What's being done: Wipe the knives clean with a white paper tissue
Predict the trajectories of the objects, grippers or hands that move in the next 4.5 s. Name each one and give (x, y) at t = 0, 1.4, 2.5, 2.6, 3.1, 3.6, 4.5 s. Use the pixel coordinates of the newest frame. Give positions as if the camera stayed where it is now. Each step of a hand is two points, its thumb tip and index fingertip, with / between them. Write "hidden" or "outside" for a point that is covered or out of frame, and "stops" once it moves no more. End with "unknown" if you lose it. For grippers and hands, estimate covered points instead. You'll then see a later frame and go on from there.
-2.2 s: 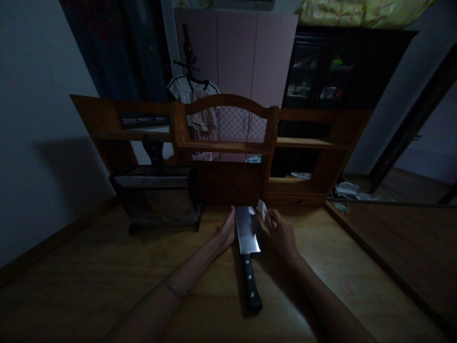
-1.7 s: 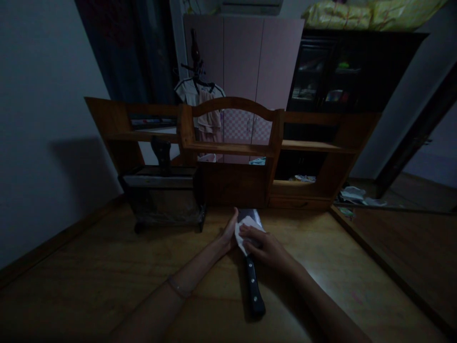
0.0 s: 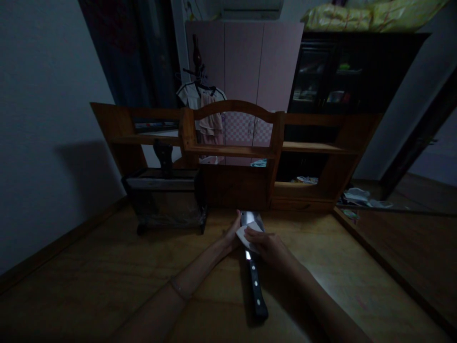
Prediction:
white paper tissue: (248, 236) (257, 230) (268, 240) (269, 241) (266, 221) (247, 240) (268, 243)
right hand: (253, 243)/(243, 234) (264, 236)/(255, 229) unknown

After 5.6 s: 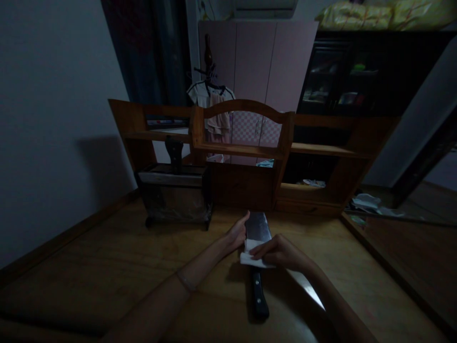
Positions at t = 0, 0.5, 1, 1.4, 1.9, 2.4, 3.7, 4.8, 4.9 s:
steel cleaver with black handle: (256, 252) (256, 251) (256, 252) (252, 246) (250, 244) (249, 242) (252, 244) stops
white paper tissue: (252, 253) (256, 247) (250, 244) (249, 241) (253, 239) (273, 220) (256, 243) (252, 239) (253, 239)
left hand: (251, 213)/(260, 221) (250, 211)/(261, 217) (247, 210)/(263, 222) (244, 212)/(257, 221) (242, 215)/(247, 220) (241, 214)/(250, 215) stops
right hand: (269, 261)/(255, 259) (268, 255)/(259, 255) (264, 264)/(249, 253) (258, 254)/(241, 242) (260, 250)/(247, 243) (281, 228)/(271, 219) (265, 252)/(249, 244) (263, 258)/(246, 243) (263, 256)/(245, 244)

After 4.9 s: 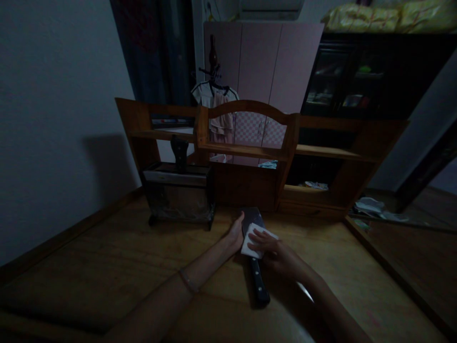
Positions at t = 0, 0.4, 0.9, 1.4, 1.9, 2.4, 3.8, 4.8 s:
white paper tissue: (256, 240) (257, 240) (270, 241) (254, 234) (252, 239) (261, 243) (251, 234) (269, 243)
left hand: (244, 212)/(255, 218) (245, 212)/(257, 218) (245, 212)/(258, 217) (246, 212)/(257, 218) (246, 213)/(257, 222) (246, 212)/(257, 217) (247, 213)/(254, 225) (251, 221)/(255, 219)
right hand: (266, 258)/(248, 246) (265, 257)/(252, 245) (279, 247)/(267, 237) (259, 248)/(247, 235) (260, 249)/(248, 240) (269, 247)/(259, 247) (261, 249)/(246, 240) (278, 246)/(276, 253)

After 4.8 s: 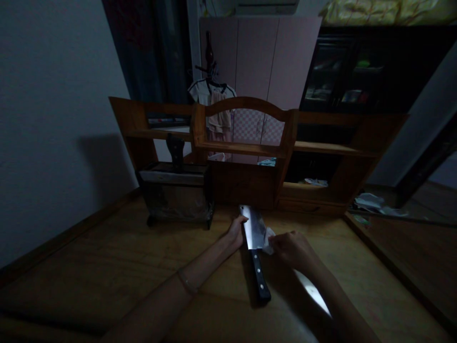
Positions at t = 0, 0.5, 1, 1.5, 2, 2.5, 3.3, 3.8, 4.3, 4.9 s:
steel cleaver with black handle: (254, 243) (259, 248) (260, 257) (260, 257) (261, 257) (260, 257) (261, 261) (262, 260) (260, 256) (258, 255)
white paper tissue: (268, 241) (275, 223) (276, 220) (275, 220) (271, 222) (264, 225) (264, 219) (268, 220) (264, 220) (255, 229)
left hand: (250, 219)/(254, 217) (256, 217)/(257, 213) (258, 223)/(259, 219) (259, 220)/(262, 218) (259, 219)/(263, 219) (258, 217)/(262, 218) (264, 226)/(266, 220) (263, 226)/(265, 221) (257, 215)/(264, 218) (252, 212)/(265, 223)
right hand: (277, 243)/(275, 251) (284, 229)/(280, 223) (286, 227)/(280, 222) (287, 227)/(281, 221) (281, 227)/(275, 221) (268, 237)/(262, 225) (268, 231)/(263, 217) (273, 229)/(268, 219) (269, 233)/(265, 219) (261, 240)/(252, 228)

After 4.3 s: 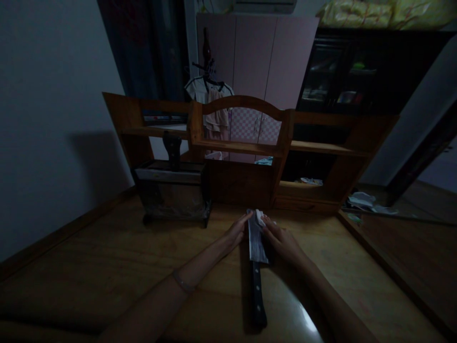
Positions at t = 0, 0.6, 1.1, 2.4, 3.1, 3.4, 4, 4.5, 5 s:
white paper tissue: (261, 218) (252, 227) (260, 224) (261, 236) (262, 237) (250, 236) (259, 243) (250, 241) (254, 249)
left hand: (254, 213)/(261, 216) (249, 210)/(262, 220) (248, 208)/(261, 214) (250, 209)/(260, 217) (247, 209)/(259, 216) (245, 208)/(257, 216) (243, 207)/(257, 212) (243, 207)/(257, 215) (247, 210)/(256, 213)
right hand: (266, 231)/(262, 217) (257, 238)/(248, 225) (267, 231)/(259, 221) (267, 242)/(257, 238) (268, 242)/(260, 241) (261, 244)/(249, 234) (270, 244)/(263, 246) (259, 249)/(251, 247) (262, 251)/(257, 255)

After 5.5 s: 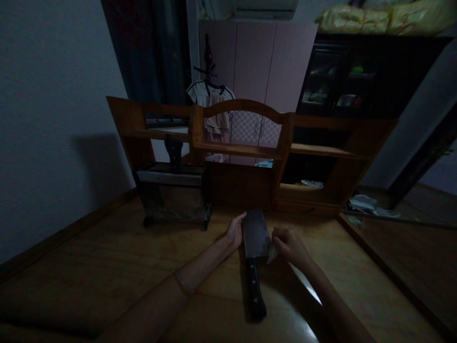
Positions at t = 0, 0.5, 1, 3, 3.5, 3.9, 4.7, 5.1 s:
steel cleaver with black handle: (253, 251) (257, 254) (258, 259) (257, 259) (254, 256) (253, 250) stops
white paper tissue: (273, 251) (261, 220) (262, 218) (256, 233) (252, 230) (263, 223) (258, 228) (255, 228)
left hand: (247, 213)/(255, 215) (254, 222)/(258, 219) (255, 226)/(259, 221) (245, 211)/(258, 218) (245, 211)/(255, 218) (248, 214)/(254, 215) (245, 210)/(255, 213) (246, 211)/(257, 215)
right hand: (274, 238)/(276, 249) (273, 228)/(269, 219) (268, 231)/(264, 217) (264, 243)/(255, 232) (261, 242)/(250, 227) (271, 233)/(262, 219) (265, 239)/(256, 228) (265, 239)/(255, 229)

